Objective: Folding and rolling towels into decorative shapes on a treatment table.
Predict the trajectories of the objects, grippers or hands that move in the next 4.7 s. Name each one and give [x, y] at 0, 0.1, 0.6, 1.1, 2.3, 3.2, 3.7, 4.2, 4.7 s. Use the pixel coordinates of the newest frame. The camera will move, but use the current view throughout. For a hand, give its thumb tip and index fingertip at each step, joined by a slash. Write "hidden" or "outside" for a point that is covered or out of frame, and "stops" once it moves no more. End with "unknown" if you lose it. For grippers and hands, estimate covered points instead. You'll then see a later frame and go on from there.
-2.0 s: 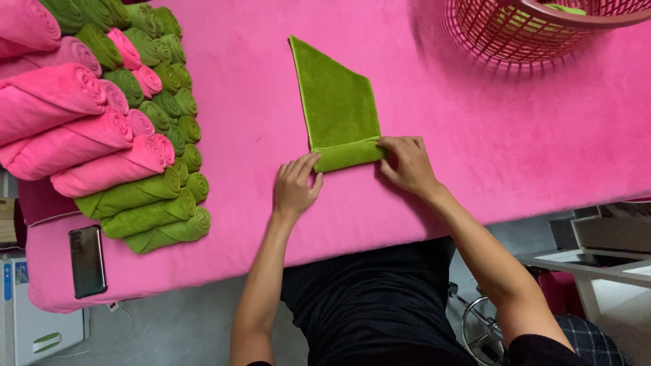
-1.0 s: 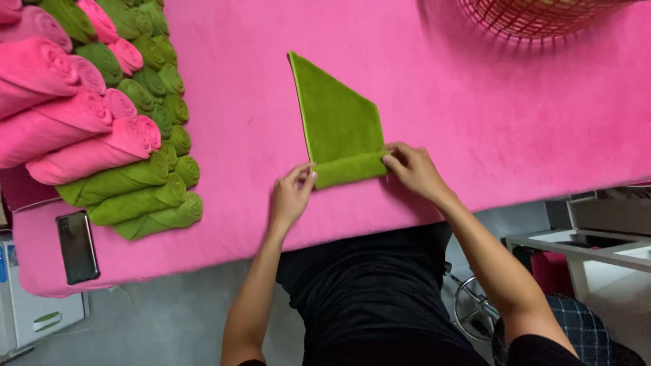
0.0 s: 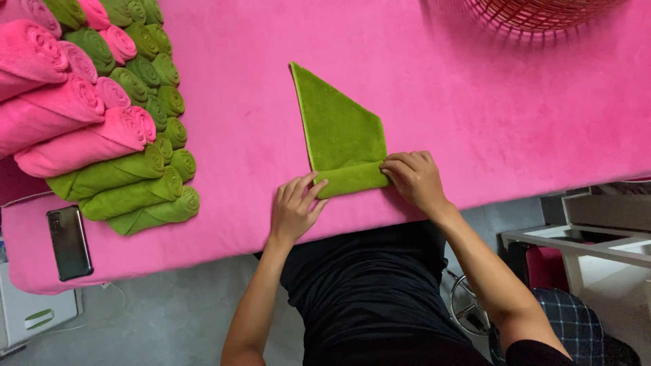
green towel: [342, 140] [341, 140] [344, 141] [340, 135] [334, 130] [330, 122] [327, 127] [332, 135] [334, 138]
left hand: [326, 198]/[326, 182] [325, 198]/[327, 180] [325, 196]/[323, 171] [316, 177]/[317, 153] [300, 126]/[300, 125] [298, 65]/[293, 57] [306, 98]/[303, 85] [309, 168]/[316, 168] [311, 166]/[318, 166]
right hand: [385, 169]/[384, 167] [382, 176]/[382, 167] [387, 184]/[384, 153] [384, 155]/[383, 141] [349, 160]/[340, 137] [349, 151]/[339, 126] [347, 145]/[340, 119] [348, 143]/[344, 112] [349, 149]/[345, 118]

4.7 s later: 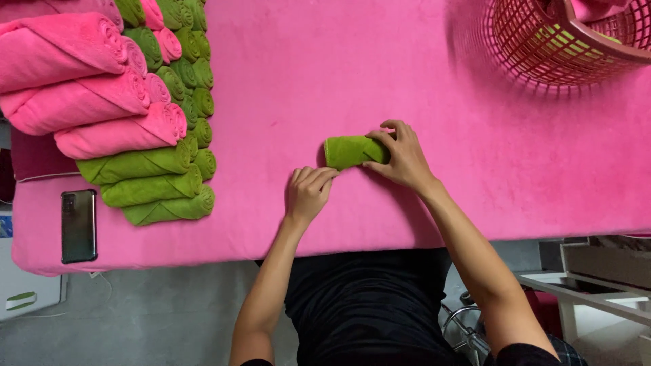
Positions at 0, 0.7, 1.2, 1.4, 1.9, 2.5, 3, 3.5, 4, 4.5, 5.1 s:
green towel: [356, 151] [363, 153] [359, 176] [359, 177] [343, 190] [356, 205] [358, 205] [358, 204] [356, 208] stops
left hand: [330, 175]/[337, 176] [328, 171]/[323, 168] [324, 170]/[322, 162] [323, 171]/[322, 161] [329, 188]/[332, 184] [347, 217]/[347, 214] [347, 224]/[346, 223] [355, 228]/[354, 227] [354, 234]/[350, 231] [353, 235]/[349, 234] [347, 218]/[349, 213]
right hand: [368, 163]/[369, 134] [374, 168]/[380, 137] [373, 192]/[376, 169] [379, 189]/[376, 169] [362, 205]/[357, 187] [350, 215]/[346, 189] [355, 208]/[348, 187] [355, 206]/[347, 189] [355, 212]/[345, 193] [356, 222]/[347, 198] [354, 215]/[343, 193]

